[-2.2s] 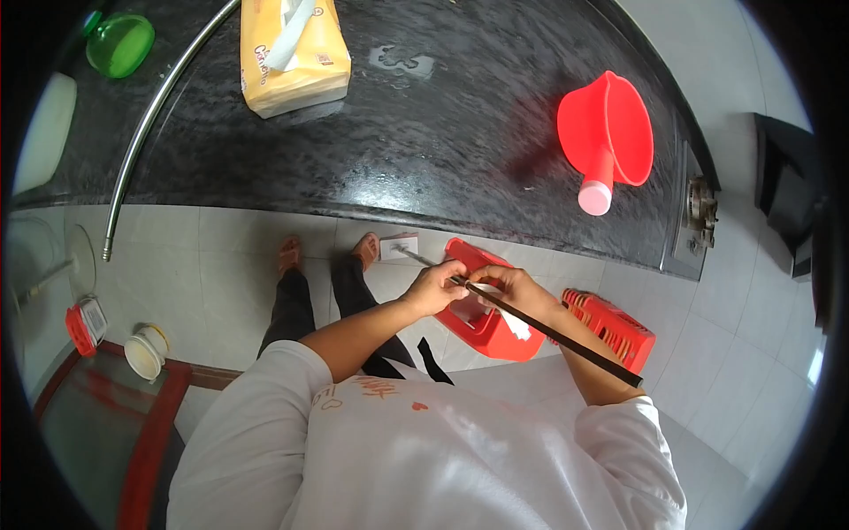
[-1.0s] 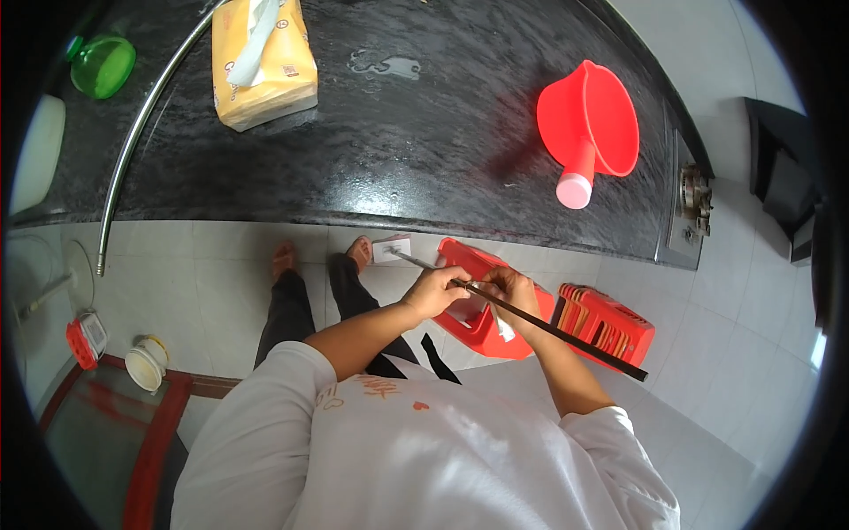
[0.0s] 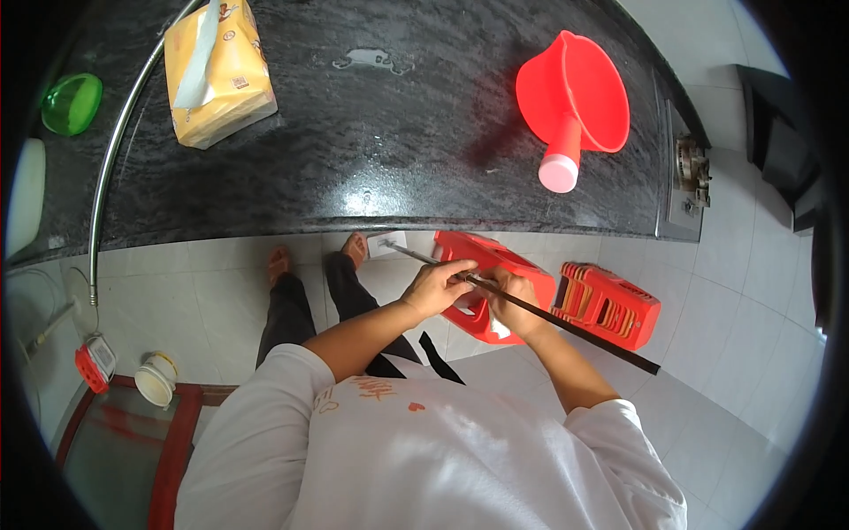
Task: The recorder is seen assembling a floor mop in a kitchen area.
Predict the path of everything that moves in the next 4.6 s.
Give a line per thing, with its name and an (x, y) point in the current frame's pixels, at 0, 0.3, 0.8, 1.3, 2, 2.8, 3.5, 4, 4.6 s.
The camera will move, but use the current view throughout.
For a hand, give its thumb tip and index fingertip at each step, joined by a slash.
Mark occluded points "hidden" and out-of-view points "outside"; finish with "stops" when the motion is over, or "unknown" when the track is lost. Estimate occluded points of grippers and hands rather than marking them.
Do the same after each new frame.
flat mop with long brown and metal handle: (475, 281) (475, 280) (476, 290) (483, 288) (484, 296) (487, 296) (488, 294) (477, 301) (478, 306)
crumpled white tissue: (499, 326) (506, 319) (488, 293) (505, 294) (490, 296) (498, 326) (487, 301) (497, 311) hidden
left hand: (469, 286)/(470, 269) (469, 287)/(472, 272) (470, 290)/(474, 278) (475, 288)/(482, 277) (478, 301)/(483, 287) (477, 300)/(481, 283) (479, 297)/(482, 284) (472, 307)/(475, 291) (471, 309)/(475, 295)
right hand: (485, 284)/(488, 275) (483, 280)/(480, 283) (483, 293)/(491, 271) (501, 293)/(498, 289) (499, 302)/(499, 289) (488, 304)/(488, 301) (487, 299)/(486, 288) (485, 307)/(483, 298) (483, 311)/(485, 299)

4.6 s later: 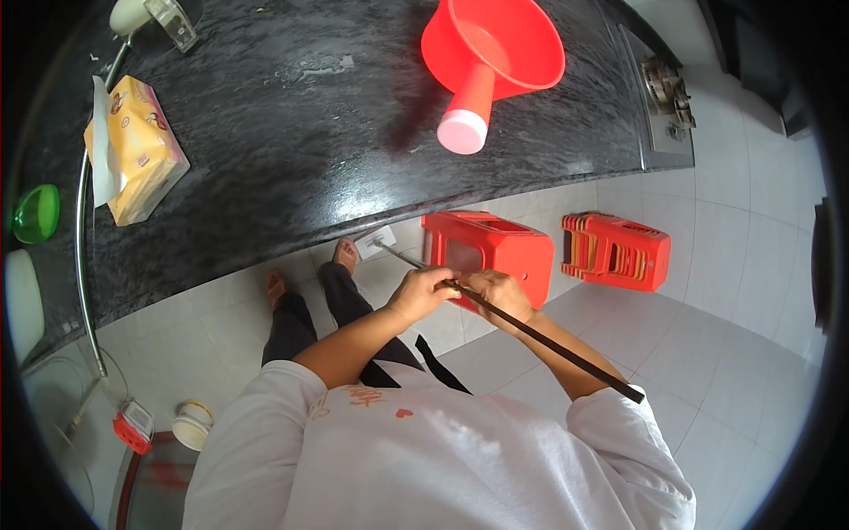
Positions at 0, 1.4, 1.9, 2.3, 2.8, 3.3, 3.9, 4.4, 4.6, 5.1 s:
flat mop with long brown and metal handle: (460, 289) (460, 293) (469, 278) (473, 279) (478, 266) (482, 257) (475, 263) stops
crumpled white tissue: hidden (484, 302) (481, 278) (472, 282) (490, 264) (495, 256) (491, 278) (490, 275) (492, 283) (503, 270)
left hand: (456, 293)/(457, 278) (458, 299)/(460, 283) (459, 280)/(464, 266) (464, 279)/(472, 267) (469, 271)/(471, 253) (478, 264)/(478, 247) (472, 271)/(473, 256) (480, 270)/(477, 254) (477, 277)/(472, 266) (477, 272)/(466, 261)
right hand: (465, 293)/(464, 281) (470, 288)/(468, 282) (470, 280)/(481, 273) (475, 278)/(477, 280) (488, 271)/(493, 252) (495, 263)/(505, 238) (493, 280)/(501, 271) (495, 279)/(506, 267) (494, 271)/(496, 277) (500, 285)/(504, 277)

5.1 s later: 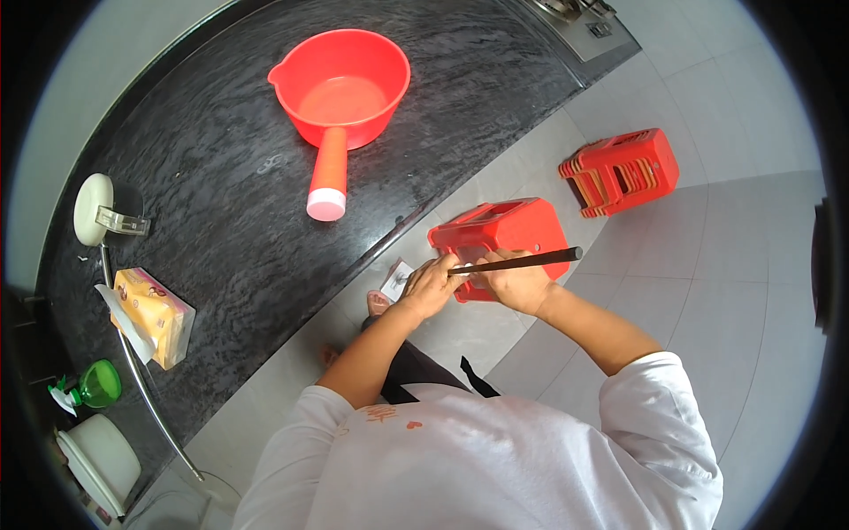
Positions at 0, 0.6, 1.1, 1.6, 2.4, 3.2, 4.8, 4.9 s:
flat mop with long brown and metal handle: (460, 270) (454, 264) (422, 253) (387, 299) (362, 326) (358, 324) (372, 320) (373, 318)
crumpled white tissue: (480, 265) (457, 270) (432, 260) (388, 305) (363, 335) (360, 330) (376, 324) (377, 323)
left hand: (466, 276)/(453, 271) (456, 275)/(457, 256) (439, 270)/(432, 257) (394, 309)/(392, 301) (368, 333)/(365, 325) (368, 326)/(359, 318) (382, 320)/(370, 314) (385, 318)/(373, 313)
right hand: (484, 280)/(485, 270) (450, 277)/(457, 269) (431, 267)/(431, 256) (399, 292)/(388, 283) (374, 328)/(362, 320) (374, 320)/(364, 313) (390, 317)/(375, 309) (391, 316)/(376, 307)

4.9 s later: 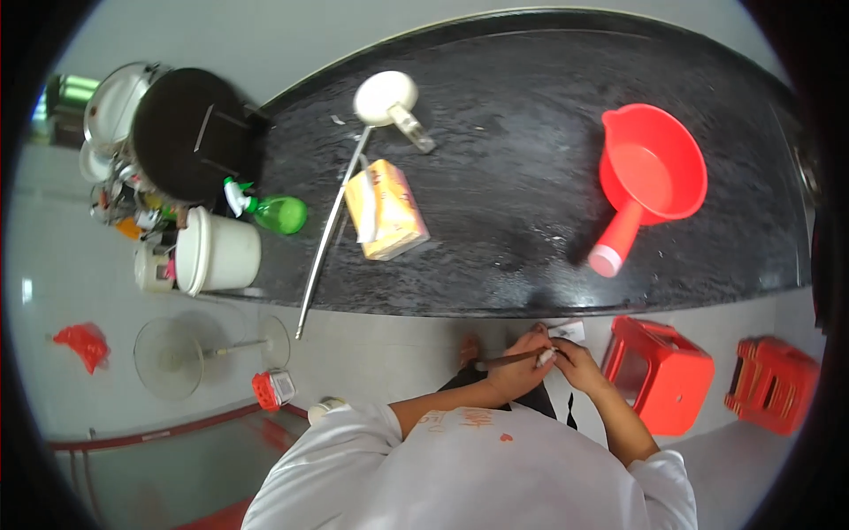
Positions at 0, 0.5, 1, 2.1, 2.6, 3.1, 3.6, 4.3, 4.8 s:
flat mop with long brown and metal handle: (543, 350) (535, 347) (525, 355) (487, 362) (492, 357) (499, 353) (497, 351) (488, 348) (494, 344)
crumpled white tissue: (545, 356) (539, 352) (524, 362) (477, 378) (477, 373) (487, 367) (484, 366) (485, 353) (489, 352)
left hand: (553, 358)/(549, 347) (547, 357)/(545, 342) (529, 366)/(528, 353) (473, 377)/(477, 374) (478, 377)/(475, 376) (487, 370)/(482, 369) (493, 370)/(487, 365) (481, 369)/(483, 364) (490, 359)/(486, 352)
right hand: (553, 358)/(549, 342) (551, 349)/(543, 338) (530, 366)/(529, 352) (490, 372)/(493, 358) (495, 363)/(491, 350) (504, 358)/(498, 350) (507, 352)/(501, 348) (492, 358)/(490, 345) (500, 351)/(502, 339)

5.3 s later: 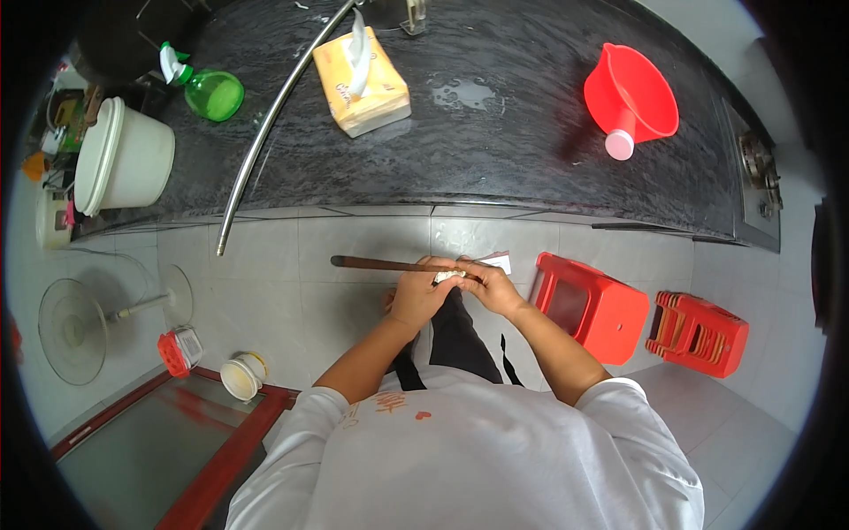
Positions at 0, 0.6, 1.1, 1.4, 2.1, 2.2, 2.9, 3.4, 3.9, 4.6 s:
flat mop with long brown and metal handle: (451, 270) (434, 248) (448, 234) (445, 241) (467, 255) (477, 253) (476, 274) (486, 264) (481, 274) (459, 287)
crumpled white tissue: (447, 276) (426, 261) (437, 248) (440, 247) (469, 253) (481, 252) (480, 273) (484, 261) (480, 275) (456, 286)
left hand: (459, 278)/(452, 267) (439, 268)/(434, 257) (445, 253)/(435, 234) (450, 248)/(436, 232) (471, 271)/(479, 252) (475, 273)/(482, 253) (487, 288)/(490, 274) (487, 272)/(477, 263) (468, 279)/(488, 279) (451, 281)/(460, 277)
right hand: (457, 284)/(454, 266) (437, 270)/(435, 248) (434, 261)/(434, 254) (437, 264)/(439, 232) (472, 259)/(458, 239) (468, 254)/(455, 240) (478, 266)/(475, 269) (477, 273)/(484, 258) (485, 269)/(490, 262) (449, 289)/(452, 280)

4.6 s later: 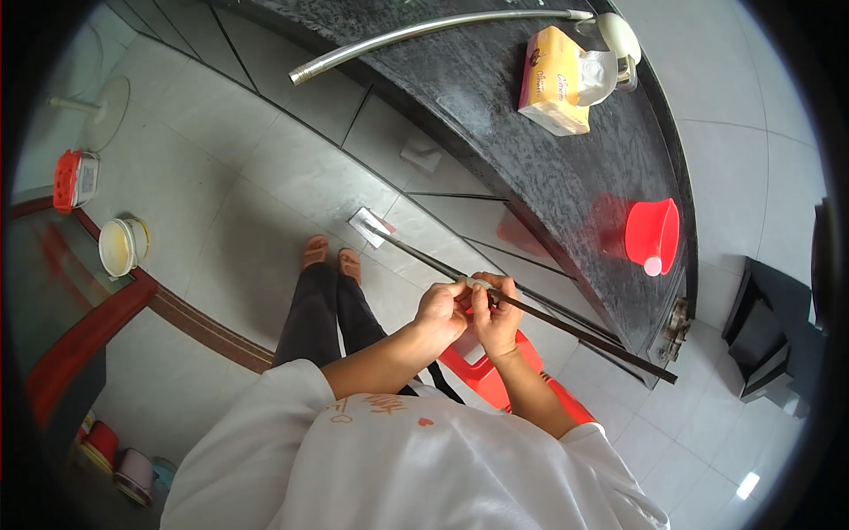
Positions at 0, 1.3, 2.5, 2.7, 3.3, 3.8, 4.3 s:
flat mop with long brown and metal handle: (478, 286) (460, 293) (491, 293) (488, 285) (488, 286) (485, 293) (479, 277)
crumpled white tissue: (475, 284) (466, 301) (496, 297) (493, 288) hidden hidden hidden
left hand: (463, 275)/(474, 277) (452, 283)/(458, 281) (495, 295)/(497, 294) (491, 288)/(491, 290) (482, 283)/(495, 287) (484, 291)/(490, 297) (482, 280)/(492, 280)
right hand: (478, 284)/(484, 279) (471, 305)/(461, 296) (498, 296)/(514, 300) (491, 293)/(513, 297) (492, 291)/(510, 292) (491, 308)/(502, 305) (489, 290)/(482, 284)

